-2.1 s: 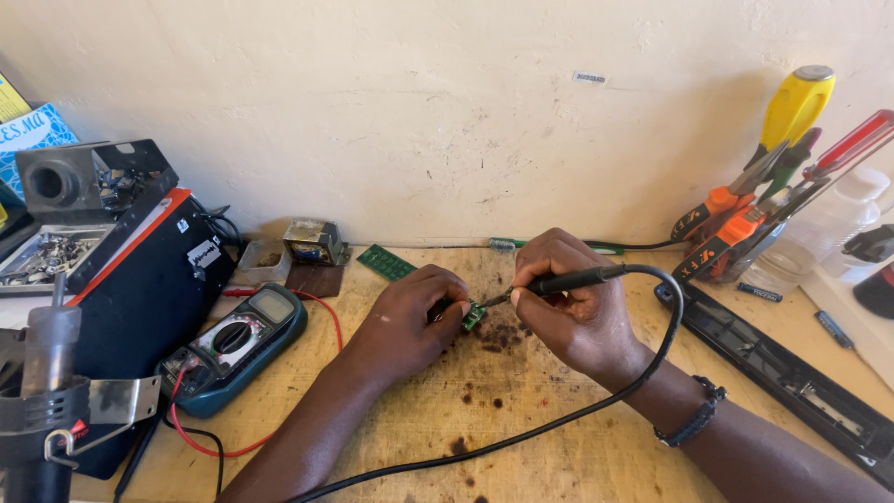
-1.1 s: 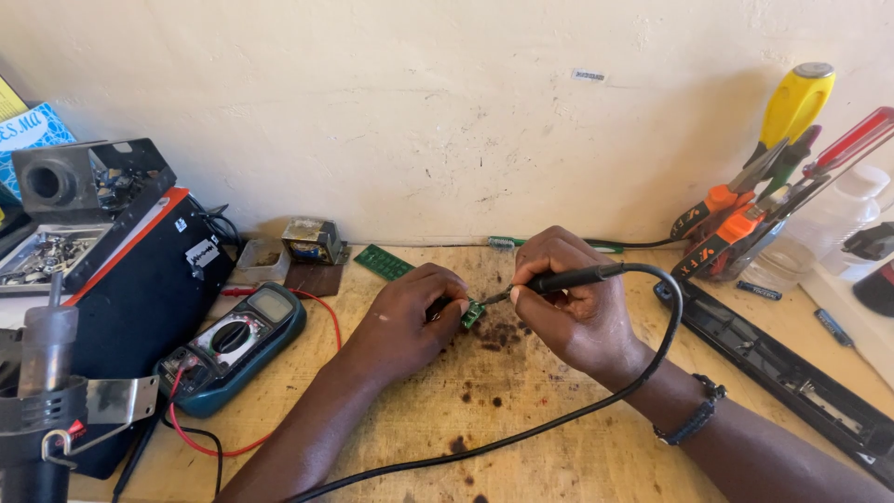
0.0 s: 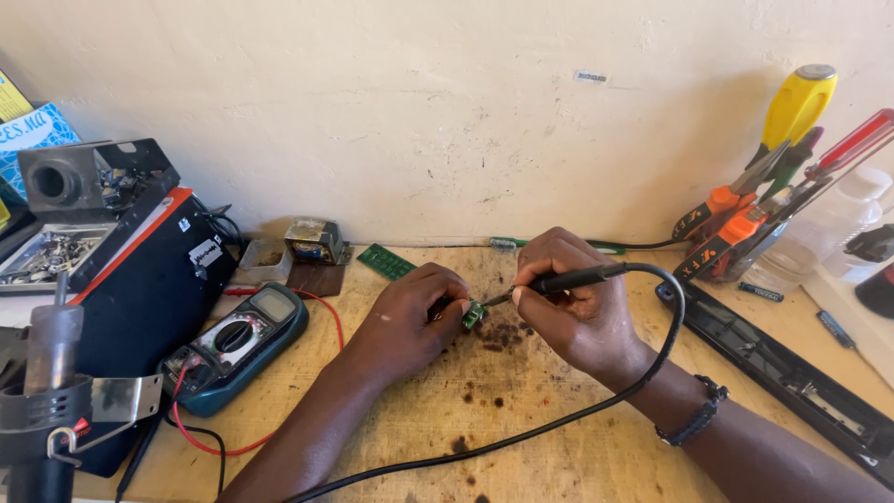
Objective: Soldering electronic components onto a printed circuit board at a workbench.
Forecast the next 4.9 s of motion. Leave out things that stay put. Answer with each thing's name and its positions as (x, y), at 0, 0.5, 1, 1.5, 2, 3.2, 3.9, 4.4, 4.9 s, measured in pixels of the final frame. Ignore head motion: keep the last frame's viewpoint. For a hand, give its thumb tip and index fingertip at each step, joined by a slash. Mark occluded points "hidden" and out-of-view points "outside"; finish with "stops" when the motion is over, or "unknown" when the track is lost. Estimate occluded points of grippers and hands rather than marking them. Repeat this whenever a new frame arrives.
black soldering iron: (560, 282) (560, 282) (569, 277) (582, 257) (329, 92) outside stops
long green circuit board: (398, 268) (397, 268) (394, 265) (431, 286) (431, 286) (431, 286) (410, 276) (419, 264) (443, 274)
left hand: (461, 301)/(464, 304) (460, 300)/(464, 303) (455, 292)/(457, 294) (424, 281)/(420, 281) (415, 300)/(399, 313) (413, 305)/(400, 313) (399, 288)/(398, 299) (398, 288)/(400, 301) (415, 304)/(412, 311)
right hand: (515, 281)/(517, 284) (514, 280)/(515, 284) (523, 274)/(524, 277) (537, 250)/(543, 250) (260, 103)/(283, 129) (399, 211)/(391, 204) (429, 305)/(437, 281) (450, 284)/(450, 276) (473, 291)/(475, 272)

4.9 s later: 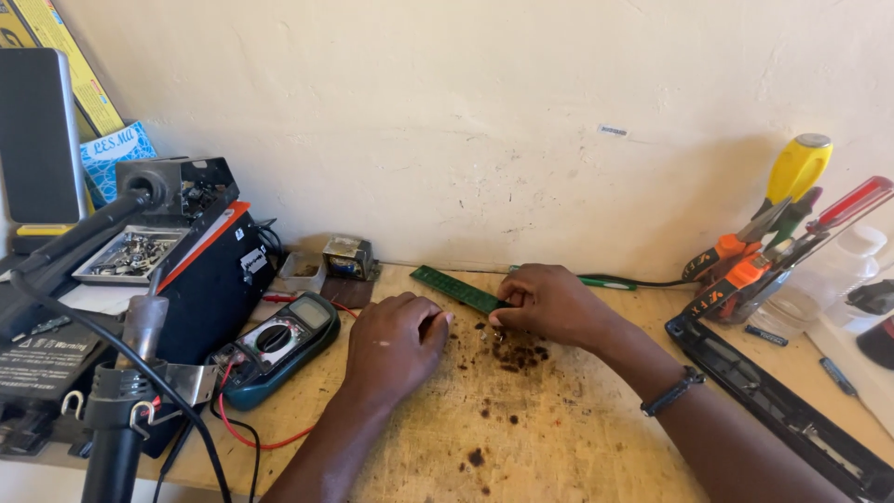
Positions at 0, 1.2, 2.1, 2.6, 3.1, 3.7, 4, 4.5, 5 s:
left hand: (443, 319)/(439, 326) (469, 331)/(467, 332) (492, 295)/(485, 297) (484, 279)/(493, 278) (491, 282)/(494, 272) (492, 282)/(495, 275) (489, 282)/(495, 276) (483, 280)/(493, 274) (491, 290)/(491, 280)
right hand: (497, 312)/(499, 294) (489, 306)/(490, 303) (503, 303)/(497, 295) (498, 294)/(497, 286) (502, 294)/(499, 282) (502, 293)/(499, 282) (501, 294)/(501, 283) (499, 291)/(503, 281) (491, 288)/(498, 280)

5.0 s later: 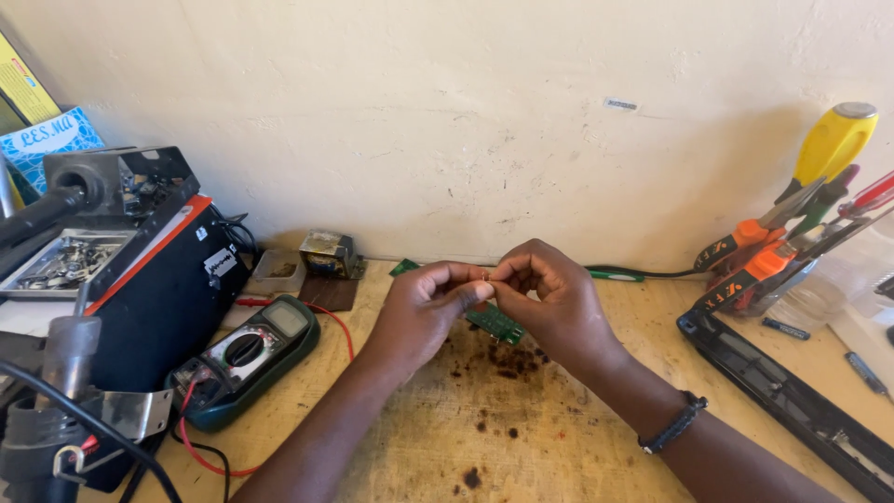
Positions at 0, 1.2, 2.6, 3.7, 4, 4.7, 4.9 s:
black soldering iron: (31, 219) outside (574, 226) (562, 263) (555, 265) stops
tiny electronic component: (490, 284) hidden (478, 262) (477, 280) (474, 282) stops
left hand: (485, 288)/(486, 276) (426, 283)/(430, 268) (473, 269)/(483, 266) (465, 272)/(472, 270) (464, 276)/(470, 274) (472, 281)/(471, 279) (472, 281)/(471, 278)
right hand: (486, 286)/(493, 277) outside (541, 231)/(565, 221) (528, 255)/(538, 253) (522, 258)/(533, 257) (517, 259)/(526, 259) (518, 257)/(524, 258)

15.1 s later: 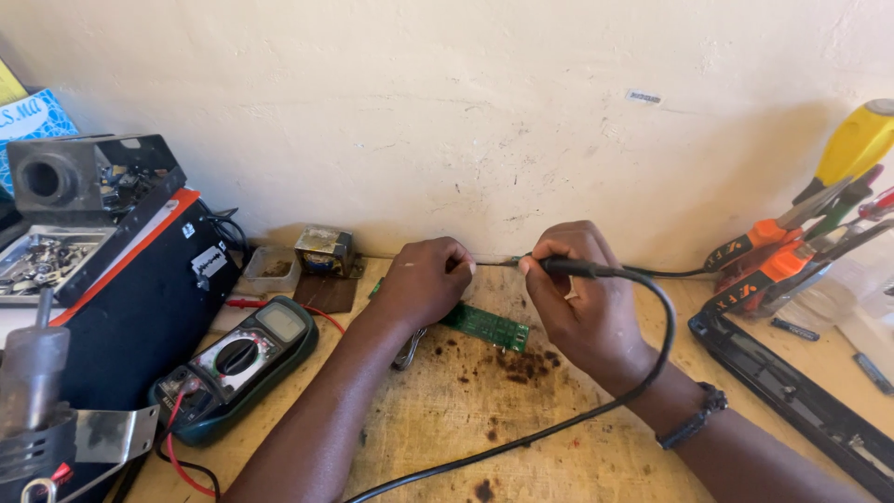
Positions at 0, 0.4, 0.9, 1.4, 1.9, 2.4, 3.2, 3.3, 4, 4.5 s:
black soldering iron: (562, 265) (562, 265) (571, 251) (399, 235) (392, 234) (530, 204) (594, 268) (593, 272) (579, 283) (573, 287)
tiny electronic component: (475, 271) (475, 270) hidden hidden hidden hidden (494, 283) stops
left hand: (471, 266)/(472, 270) (472, 266)/(474, 269) (452, 242)/(455, 246) (328, 240)/(331, 247) (336, 265)/(329, 270) (375, 267)/(374, 260) (484, 281)/(497, 282) (484, 281)/(497, 283) (492, 282)/(494, 283) (494, 280)/(494, 281)
right hand: (523, 258)/(536, 258) (529, 257)/(540, 254) (534, 245)/(549, 244) (368, 243)/(379, 236) (367, 246)/(372, 242) (492, 203)/(500, 201) (559, 257)/(566, 255) (557, 259)/(563, 258) (543, 275)/(553, 273) (542, 278)/(544, 278)

